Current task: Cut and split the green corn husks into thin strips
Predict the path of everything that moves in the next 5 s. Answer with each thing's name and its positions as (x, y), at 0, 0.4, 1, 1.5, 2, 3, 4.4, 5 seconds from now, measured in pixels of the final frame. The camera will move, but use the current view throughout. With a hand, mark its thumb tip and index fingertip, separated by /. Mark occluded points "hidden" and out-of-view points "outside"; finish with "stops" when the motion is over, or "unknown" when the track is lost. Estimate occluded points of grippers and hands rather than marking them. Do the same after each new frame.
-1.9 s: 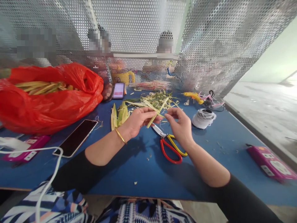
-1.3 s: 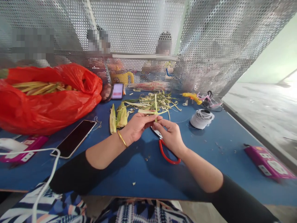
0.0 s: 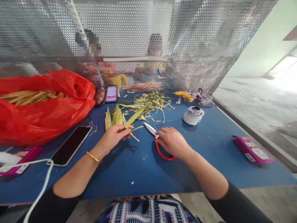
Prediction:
crossed thin green husk strips: (130, 131) (140, 132) (141, 132) (141, 132) stops
pale corn husk: hidden hidden hidden hidden hidden (149, 90) (158, 118) (157, 120)
left hand: (135, 130)/(134, 129) (143, 135)/(145, 133) (142, 136)/(142, 135) (141, 136)/(141, 136) (141, 136)/(142, 137) (131, 116)/(131, 113) (161, 120)/(158, 120) (161, 117)/(156, 117)
right hand: (154, 141)/(156, 140) (165, 142)/(163, 143) (176, 102)/(176, 102) (174, 99)/(174, 97) (165, 114)/(166, 114) (147, 93)/(150, 96) (159, 121)/(161, 122) (158, 120)/(162, 123)

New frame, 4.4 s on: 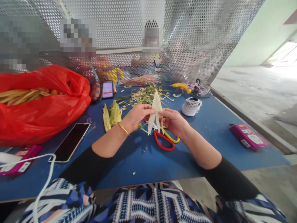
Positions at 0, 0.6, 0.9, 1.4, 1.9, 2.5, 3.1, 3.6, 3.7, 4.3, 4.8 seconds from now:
scissors with red and yellow handles: (163, 138) (163, 138) (163, 138) (163, 138) (163, 138) (163, 138) (159, 133) (180, 123) (179, 119) (172, 115) (172, 118)
pale corn husk: (156, 110) (155, 112) (154, 112) (154, 111) (159, 107) (153, 95) (149, 95) (148, 93) (150, 94) (153, 96) (153, 102)
left hand: (159, 112)/(156, 112) (159, 109)/(154, 110) (157, 109)/(151, 109) (154, 105)/(151, 104) (148, 97)/(147, 92) (153, 100)/(150, 100) (151, 99)/(149, 99) (150, 98)/(148, 98) (151, 98)/(149, 99) (154, 100)/(153, 101) (157, 105)/(156, 106)
right hand: (158, 113)/(160, 114) (156, 112)/(160, 115) (154, 113)/(158, 116) (154, 115)/(158, 118) (166, 110)/(169, 113) (168, 119)/(168, 115) (168, 138)/(161, 131) (174, 129)/(171, 122) (171, 124)/(169, 119) (164, 118)/(164, 115) (163, 118)/(163, 115)

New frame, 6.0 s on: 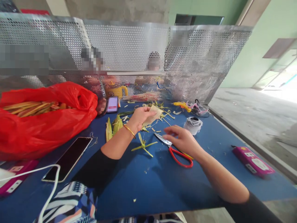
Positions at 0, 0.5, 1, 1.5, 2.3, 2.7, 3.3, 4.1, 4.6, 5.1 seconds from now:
scissors with red and yellow handles: (175, 151) (175, 151) (175, 151) (175, 151) (175, 151) (175, 151) (176, 142) (180, 135) (175, 143) (175, 143)
pale corn husk: (153, 115) (153, 116) (153, 117) (152, 115) (160, 122) (155, 113) (152, 111) (156, 116) (157, 112) (161, 114)
left hand: (158, 113)/(156, 112) (156, 111)/(155, 111) (156, 111)/(154, 112) (156, 109)/(154, 111) (166, 119)/(163, 119) (156, 116)/(153, 116) (153, 114)/(150, 114) (156, 120)/(154, 120) (160, 114)/(157, 113) (166, 117)/(158, 115)
right hand: (163, 135)/(164, 135) (153, 120)/(157, 122) (153, 123)/(156, 124) (162, 114)/(163, 117) (169, 113)/(167, 113) (169, 133)/(169, 130) (175, 148)/(169, 138) (171, 131)/(172, 136) (170, 140)/(172, 137) (158, 113)/(159, 112)

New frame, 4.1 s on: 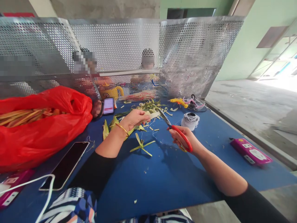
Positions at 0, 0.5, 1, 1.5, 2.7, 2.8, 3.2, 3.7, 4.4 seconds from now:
scissors with red and yellow handles: (175, 133) (173, 141) stops
pale corn husk: (152, 115) (152, 111) (156, 112) (155, 113) (155, 111) (156, 112) (158, 112) (161, 109) (159, 108)
left hand: (152, 119)/(150, 119) (156, 112)/(153, 112) (161, 115)/(154, 114) (156, 112)/(152, 112) (157, 113)/(154, 118) (157, 114)/(156, 117) (157, 108)/(157, 116) (158, 113)/(155, 118) (148, 114)/(150, 115)
right hand: (167, 129)/(169, 134) (168, 138)/(170, 135) (153, 111)/(154, 111) (155, 109)/(156, 108) (153, 110)/(156, 108) (154, 110)/(158, 109) (157, 107)/(160, 109) (157, 109)/(160, 111) (165, 103)/(168, 105)

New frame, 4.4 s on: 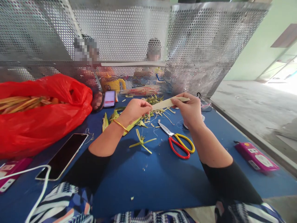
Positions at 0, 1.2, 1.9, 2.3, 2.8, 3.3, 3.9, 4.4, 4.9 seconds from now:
scissors with red and yellow handles: (177, 140) (177, 140) (174, 139) (172, 138) (170, 137) (168, 136) (168, 135) (172, 137) (172, 146)
pale corn husk: (163, 104) (147, 104) (143, 102) (140, 101) (141, 102) (143, 103) (149, 109) (145, 103) (152, 107)
left hand: (151, 110)/(152, 111) (159, 104)/(155, 105) (150, 101)/(146, 103) (147, 100)/(143, 101) (148, 98)/(144, 101) (150, 100)/(147, 101) (155, 107)/(154, 106) (156, 104)/(154, 105) (164, 116)/(160, 114)
right hand: (170, 99)/(174, 102) (159, 106)/(160, 108) (185, 148)/(177, 139) (176, 150)/(171, 130) (158, 137)/(160, 129) (157, 133)/(159, 130) (158, 132)/(160, 136) (167, 137)/(171, 136) (162, 119)/(162, 124)

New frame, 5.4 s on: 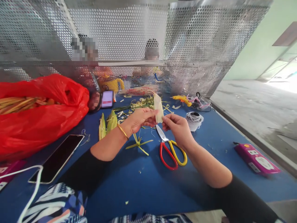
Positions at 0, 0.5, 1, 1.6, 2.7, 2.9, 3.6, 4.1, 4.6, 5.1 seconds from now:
pale corn husk: (158, 108) (158, 107) (158, 107) (161, 106) (163, 107) (160, 106) (161, 106) (165, 107) (167, 110) (164, 107)
left hand: (164, 115)/(158, 117) (166, 118)/(162, 118) (167, 117)/(160, 119) (171, 115)/(162, 121) (170, 120)/(164, 121) (166, 119)/(162, 118) (164, 118)/(162, 119) (168, 118)/(165, 122) (174, 123)/(165, 124) (169, 119)/(167, 120)
right hand: (161, 117)/(163, 124) (163, 118)/(166, 125) (162, 120)/(159, 120) (164, 118)/(164, 121) (165, 118)/(170, 116) (165, 118)/(165, 114) (167, 117)/(163, 121) (168, 118)/(167, 121) stops

